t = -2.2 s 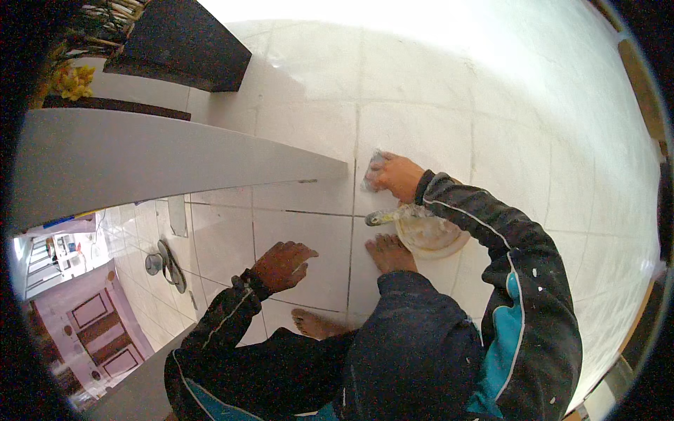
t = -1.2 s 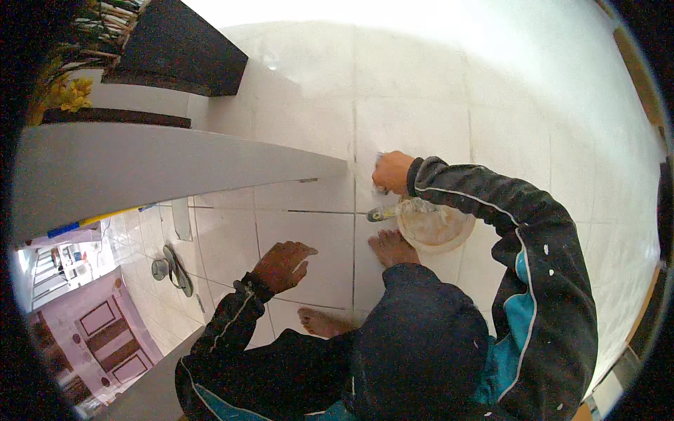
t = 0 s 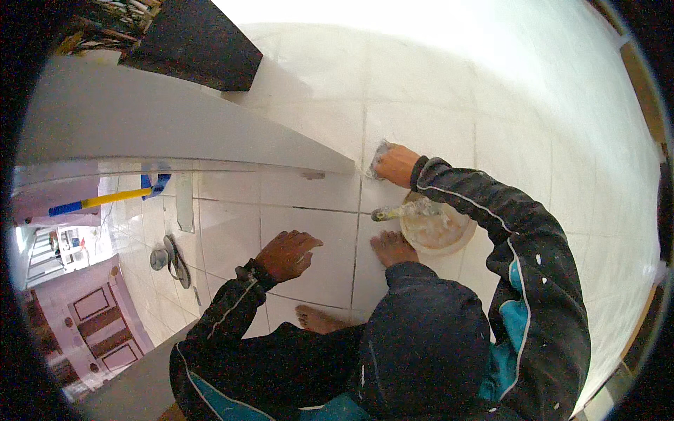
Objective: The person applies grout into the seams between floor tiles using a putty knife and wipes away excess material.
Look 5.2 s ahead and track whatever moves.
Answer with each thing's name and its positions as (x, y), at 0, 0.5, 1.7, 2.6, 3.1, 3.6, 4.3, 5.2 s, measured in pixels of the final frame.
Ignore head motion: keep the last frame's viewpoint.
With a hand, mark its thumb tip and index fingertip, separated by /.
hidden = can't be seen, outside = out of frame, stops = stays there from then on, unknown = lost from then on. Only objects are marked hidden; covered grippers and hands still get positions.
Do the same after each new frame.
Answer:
flat grey grout spreader: (379, 159) (368, 162) (385, 157) (375, 156) (371, 199) (347, 224) (334, 231) (341, 233)
putty knife with grey-yellow handle: (401, 210) (401, 210) (401, 210) (401, 210) (401, 210) (401, 210) (422, 209) (459, 252)
left hand: (308, 257)/(318, 244) (309, 261)/(318, 249) (298, 269)/(307, 255) (308, 265)/(317, 252) (312, 260)/(322, 246) (322, 227)/(319, 210) (324, 239)/(319, 225) (342, 250)/(347, 239)
right hand: (384, 172)/(384, 171) (374, 178)/(370, 176) (388, 167)/(388, 166) (369, 171)/(371, 169) (369, 217)/(371, 216) (354, 217)/(327, 183) (388, 237)/(387, 215) (465, 263)/(461, 241)

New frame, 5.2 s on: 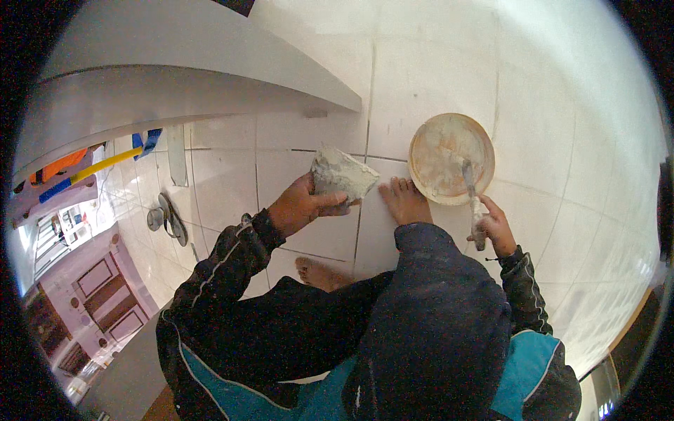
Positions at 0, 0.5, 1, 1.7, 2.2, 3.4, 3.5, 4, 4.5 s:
flat grey grout spreader: (342, 175) (349, 172) (367, 169) (393, 196) (371, 164) (372, 176) (372, 179) (371, 185) (373, 193)
putty knife with grey-yellow handle: (474, 205) (427, 203) (430, 200) (436, 189) (444, 201) (449, 200) (452, 201) (445, 200) (499, 152)
left hand: (344, 193)/(350, 182) (348, 184)/(355, 172) (365, 185)/(370, 168) (387, 217)/(393, 202) (368, 179)/(373, 170) (364, 190)/(379, 174) (367, 187)/(380, 174) (367, 190)/(381, 180) (358, 199)/(369, 193)
right hand: (479, 218)/(474, 193) (448, 220)/(439, 196) (448, 222)/(438, 202) (442, 216)/(435, 188) (464, 219)/(451, 202) (467, 213)/(457, 197) (470, 216)/(459, 202) (466, 217)/(452, 203) (504, 158)/(508, 139)

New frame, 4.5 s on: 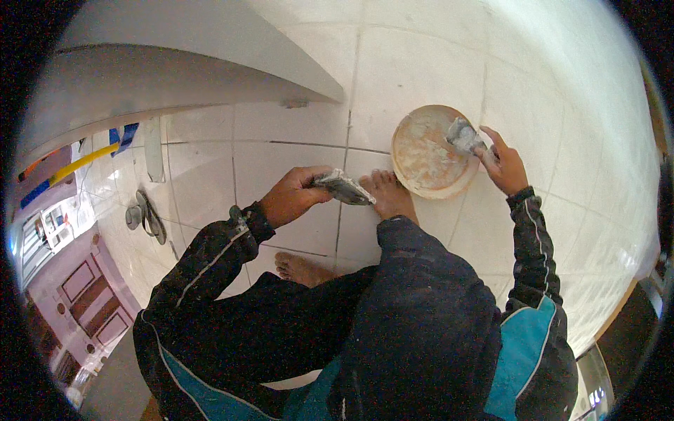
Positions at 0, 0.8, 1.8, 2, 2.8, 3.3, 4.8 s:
flat grey grout spreader: (344, 188) (391, 191) (368, 171) (359, 132) (393, 128) (454, 117) (483, 123)
putty knife with grey-yellow handle: (475, 144) (469, 123) (467, 133) (437, 154) (422, 164) (412, 171) (400, 105)
round tan grout dish: (435, 152) (435, 152) (435, 152) (435, 152) (435, 152) (435, 152) (425, 121)
left hand: (329, 195)/(341, 188) (375, 184)/(384, 180) (360, 172)/(370, 164) (347, 142)/(354, 137) (381, 148)/(382, 146) (354, 172)/(340, 157) (416, 111)/(391, 98)
right hand: (481, 150)/(485, 131) (472, 130)/(468, 113) (473, 142)/(467, 123) (452, 166)/(445, 143) (404, 138)/(400, 126) (474, 113)/(463, 109) (487, 125)/(486, 119)

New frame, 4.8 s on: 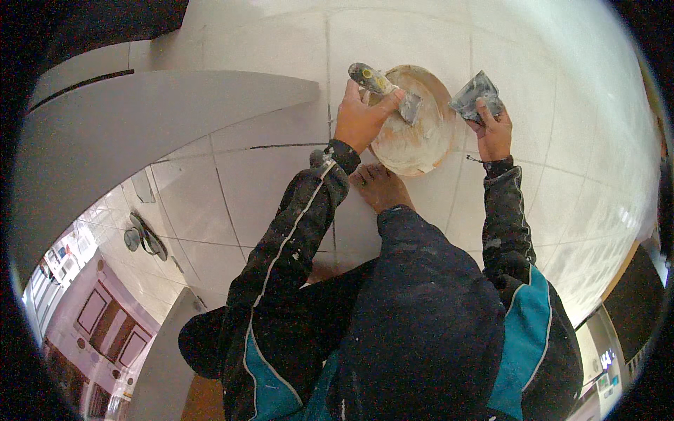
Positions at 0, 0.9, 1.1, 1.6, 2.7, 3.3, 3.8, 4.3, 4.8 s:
flat grey grout spreader: (476, 98) (435, 120) (425, 126) (428, 125) (413, 127) (399, 146) (420, 156) (423, 153) (426, 140)
round tan grout dish: (412, 120) (416, 113) (417, 112) (414, 117) (427, 111) (424, 116) (418, 123) (413, 116) (411, 114)
left hand: (403, 95)/(376, 82) (410, 94)/(390, 67) (408, 90)/(390, 67) (399, 91)/(387, 72) (409, 90)/(392, 64) (404, 98)/(394, 72) (406, 104)/(396, 77) (404, 95)/(394, 71) (410, 93)/(398, 66)
right hand: (480, 100)/(479, 92) (456, 126)/(434, 111) (443, 139)/(427, 117) (445, 142)/(426, 118) (434, 146)/(415, 124) (413, 158)/(397, 144) (433, 164)/(414, 157) (442, 154)/(418, 147) (445, 143)/(424, 136)

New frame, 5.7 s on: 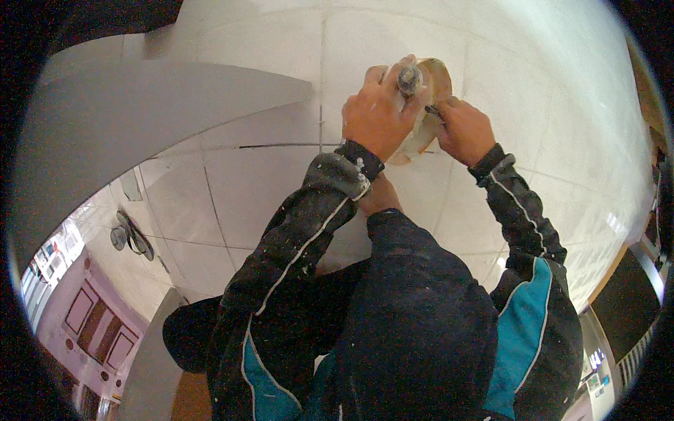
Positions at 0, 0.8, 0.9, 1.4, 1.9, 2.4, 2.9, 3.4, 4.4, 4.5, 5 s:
flat grey grout spreader: (433, 112) (427, 130) (415, 127) (427, 146) (423, 132) (436, 105) (454, 117) (417, 143) (396, 143) (396, 145) (485, 130)
putty knife with grey-yellow handle: (412, 83) (425, 77) (403, 60) (400, 73) (427, 68) (422, 75) (433, 81) (414, 72) (375, 69) (376, 72) (382, 70)
round tan grout dish: (423, 109) (442, 90) (427, 85) (426, 99) (446, 89) (438, 94) (447, 94) (436, 93) (414, 92) (416, 95) (418, 98)
left hand: (423, 92)/(411, 61) (433, 82)/(425, 52) (419, 72)/(409, 47) (415, 79)/(400, 63) (436, 77)/(429, 53) (431, 82)/(425, 54) (442, 86)/(439, 58) (426, 79)/(415, 57) (393, 72)/(376, 56) (392, 74)/(374, 58) (397, 76)/(381, 57)
right hand: (437, 128)/(436, 117) (426, 138)/(423, 128) (419, 136)/(416, 127) (428, 140)/(418, 136) (421, 135)/(420, 127) (431, 115)/(434, 106) (443, 123)/(443, 117) (409, 140)/(408, 135) (392, 134)/(387, 128) (396, 135)/(386, 128) (490, 120)/(479, 113)

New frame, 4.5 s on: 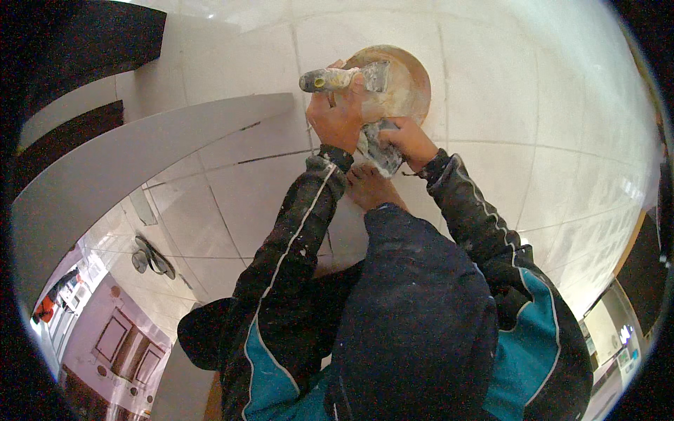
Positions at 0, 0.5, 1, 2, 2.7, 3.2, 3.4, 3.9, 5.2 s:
flat grey grout spreader: (381, 146) (469, 116) (394, 132) (457, 136) (423, 124) (413, 121) (360, 136) (370, 164) (452, 242)
putty knife with grey-yellow handle: (345, 79) (350, 77) (361, 76) (319, 125) (234, 239) (257, 255) (245, 257) (195, 210) (175, 187)
round tan grout dish: (389, 95) (390, 98) (395, 91) (356, 145) (249, 254) (256, 273) (252, 274) (216, 220) (187, 208)
left hand: (360, 78)/(341, 66) (365, 80)/(348, 64) (383, 76)/(363, 58) (327, 129)/(311, 94) (242, 244)/(239, 229) (260, 255)/(257, 240) (240, 246)/(238, 246) (179, 220)/(182, 217) (175, 186)/(174, 170)
right hand: (379, 137)/(370, 131) (472, 105)/(460, 100) (391, 133)/(393, 126) (471, 131)/(448, 104) (438, 123)/(426, 109) (425, 119)/(412, 103) (366, 129)/(354, 115) (358, 155)/(354, 141) (459, 250)/(462, 236)

